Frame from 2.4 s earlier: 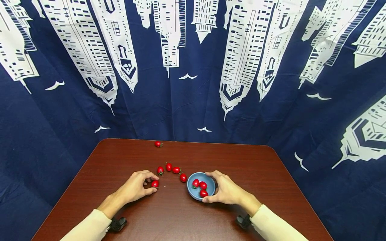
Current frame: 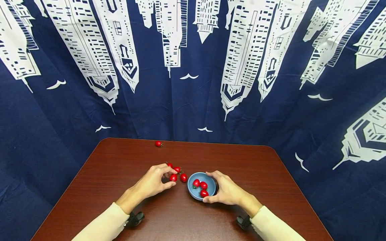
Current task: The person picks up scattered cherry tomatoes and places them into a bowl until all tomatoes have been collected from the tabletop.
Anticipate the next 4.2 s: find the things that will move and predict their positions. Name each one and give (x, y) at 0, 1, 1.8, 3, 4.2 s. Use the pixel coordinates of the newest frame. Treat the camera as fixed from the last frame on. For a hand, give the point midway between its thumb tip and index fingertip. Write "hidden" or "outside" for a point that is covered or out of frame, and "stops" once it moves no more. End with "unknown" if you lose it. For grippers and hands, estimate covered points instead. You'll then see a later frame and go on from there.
red cherry tomato: (173, 178) (190, 179) (196, 182) (197, 191) (197, 191)
left hand: (180, 179) (197, 180) (204, 182) (195, 177) (172, 168)

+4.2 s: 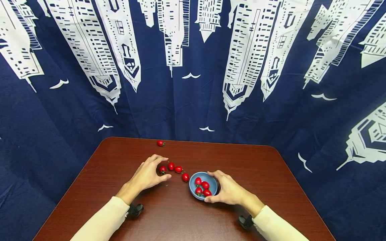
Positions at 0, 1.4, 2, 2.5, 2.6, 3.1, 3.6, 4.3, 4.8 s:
red cherry tomato: (162, 169) (162, 170) (162, 169) (164, 167) (164, 167) (171, 167) (177, 167) (187, 169) (197, 171)
left hand: (173, 168) (169, 170) (168, 169) (170, 167) (171, 167) (177, 168) (184, 168) (194, 169) (204, 172)

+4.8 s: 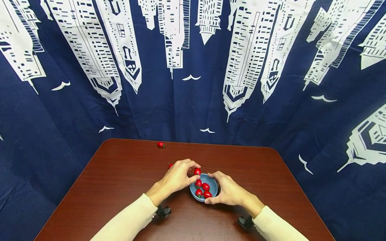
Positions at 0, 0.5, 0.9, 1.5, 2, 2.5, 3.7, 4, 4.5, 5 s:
red cherry tomato: (197, 172) (202, 174) (204, 174) (203, 181) stops
left hand: (204, 173) (208, 175) (210, 175) (209, 175) (204, 174) (193, 172) (179, 167) stops

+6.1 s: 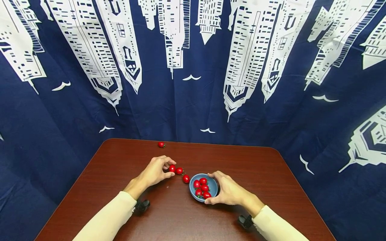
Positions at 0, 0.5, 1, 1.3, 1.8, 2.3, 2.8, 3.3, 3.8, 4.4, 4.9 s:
red cherry tomato: (173, 169) (182, 172) (194, 175) (202, 178) (207, 182) (212, 190) stops
left hand: (179, 169) (188, 173) (201, 177) (208, 180) (214, 183) (215, 183) (210, 180) (198, 175) (187, 172) stops

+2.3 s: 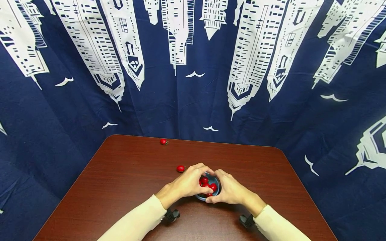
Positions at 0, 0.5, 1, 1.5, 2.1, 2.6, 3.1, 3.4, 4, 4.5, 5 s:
left hand: (217, 183) (212, 179) (200, 173) (189, 171) (188, 170) (187, 169) (186, 168) (185, 167) (186, 165) (189, 167) (193, 168)

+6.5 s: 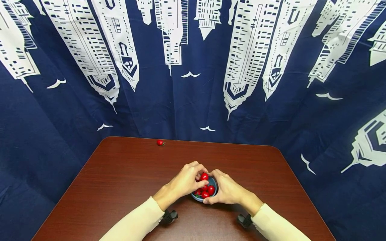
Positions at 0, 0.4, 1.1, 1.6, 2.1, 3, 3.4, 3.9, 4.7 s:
left hand: (211, 179) (213, 178) (210, 177) (204, 176) (197, 177) (191, 177) (192, 178) (192, 178) (191, 174)

